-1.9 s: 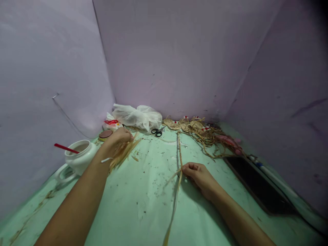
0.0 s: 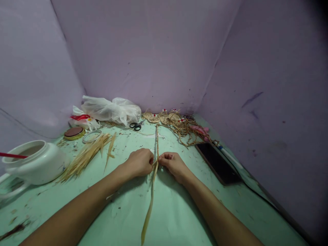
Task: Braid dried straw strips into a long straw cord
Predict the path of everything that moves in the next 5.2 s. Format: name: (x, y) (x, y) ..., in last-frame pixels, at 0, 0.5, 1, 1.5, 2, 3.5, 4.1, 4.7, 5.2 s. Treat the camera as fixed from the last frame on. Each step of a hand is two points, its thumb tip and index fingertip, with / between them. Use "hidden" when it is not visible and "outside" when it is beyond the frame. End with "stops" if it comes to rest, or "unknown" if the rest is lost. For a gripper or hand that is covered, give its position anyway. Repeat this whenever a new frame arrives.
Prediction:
dried straw strip: (136, 174) (137, 176) (135, 178) (139, 176) (149, 180) hidden hidden hidden hidden
left hand: (154, 165)/(150, 167) (150, 163)/(151, 163) (156, 164)/(154, 167) (156, 162)/(153, 163) (164, 161)/(157, 162) (158, 162)/(157, 163) (161, 159)/(158, 162) (162, 159)/(159, 163) (159, 162)/(157, 165)

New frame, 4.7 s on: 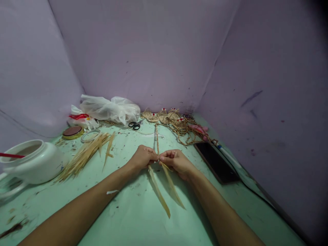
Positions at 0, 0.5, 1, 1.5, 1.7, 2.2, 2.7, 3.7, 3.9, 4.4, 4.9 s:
left hand: (160, 158)/(157, 162) (157, 162)/(155, 164) (157, 162)/(154, 163) (158, 163)/(155, 162) (157, 164)/(155, 163) (158, 164)/(156, 166) (158, 165)/(158, 166) (155, 164)/(155, 168) (152, 166)/(150, 169) (154, 158)/(153, 162) (154, 165)/(153, 165)
right hand: (159, 159)/(160, 162) (160, 163)/(161, 164) (157, 168)/(155, 172) (179, 178)/(178, 181) (179, 182)/(178, 188) (179, 187)/(179, 192) (179, 189)/(180, 195) (156, 160)/(159, 166) (156, 161)/(158, 164) (155, 162)/(157, 164) (159, 164)/(158, 166)

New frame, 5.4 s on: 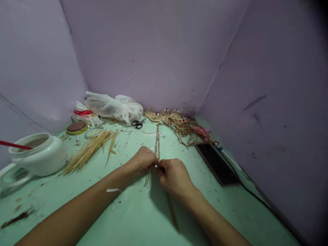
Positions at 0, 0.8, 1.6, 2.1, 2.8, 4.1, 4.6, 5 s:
dried straw strip: (111, 146) (111, 146) (111, 146) (115, 145) (133, 188) (129, 178) (133, 191) (123, 189)
right hand: (160, 172)/(157, 175) (158, 163)/(161, 165) (157, 162)/(160, 164) stops

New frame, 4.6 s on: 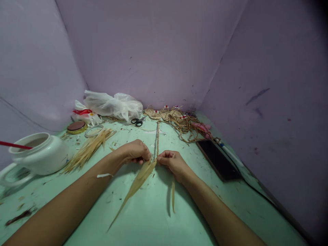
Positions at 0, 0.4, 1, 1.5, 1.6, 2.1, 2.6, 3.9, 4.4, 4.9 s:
braided straw cord: (158, 145) (158, 145) (158, 144) (157, 143) (157, 143) (160, 134) (160, 143) (159, 144) stops
dried straw strip: (133, 188) (122, 187) (132, 186) (124, 179) (130, 166) (138, 153) (158, 198) hidden hidden hidden
left hand: (150, 159)/(149, 159) (149, 161)/(149, 164) (156, 160)/(151, 162) (151, 158)/(152, 160) (152, 157)/(153, 159) (153, 154)/(154, 158) (160, 161)/(159, 162) (158, 160)/(158, 164) stops
right hand: (156, 159)/(159, 161) (156, 158)/(159, 159) (156, 158)/(159, 159) (157, 159)/(157, 162) (158, 159)/(156, 161) (159, 160)/(157, 161) (158, 160)/(158, 160) (159, 162)/(160, 161) (161, 164)/(161, 169) (162, 164)/(164, 169)

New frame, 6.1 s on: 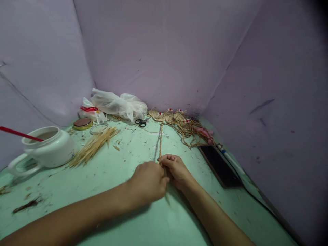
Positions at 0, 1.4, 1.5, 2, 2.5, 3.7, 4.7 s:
left hand: (164, 173)/(160, 179) (159, 165)/(157, 167) (160, 165)/(158, 167) (154, 167)/(153, 173) (161, 178)/(159, 180) (158, 170)/(156, 171) (159, 175)/(157, 180)
right hand: (161, 162)/(160, 162) (163, 167)/(162, 171) (168, 155)/(167, 156) (160, 164)/(163, 168) (157, 168)/(159, 166) (161, 179)/(157, 182) (161, 169)/(161, 169)

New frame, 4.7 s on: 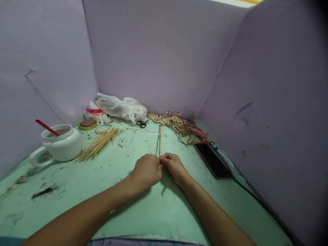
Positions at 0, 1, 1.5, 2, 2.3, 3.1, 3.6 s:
left hand: (159, 166)/(158, 172) (159, 166)/(156, 163) (159, 164)/(155, 163) (158, 165)/(157, 169) (160, 166)/(158, 169) (160, 162)/(160, 164) (160, 166)/(158, 167)
right hand: (161, 161)/(161, 162) (163, 164)/(164, 167) (160, 165)/(162, 170) (160, 163)/(164, 166) (159, 162)/(160, 163) (159, 163)/(160, 163) (160, 167)/(161, 165)

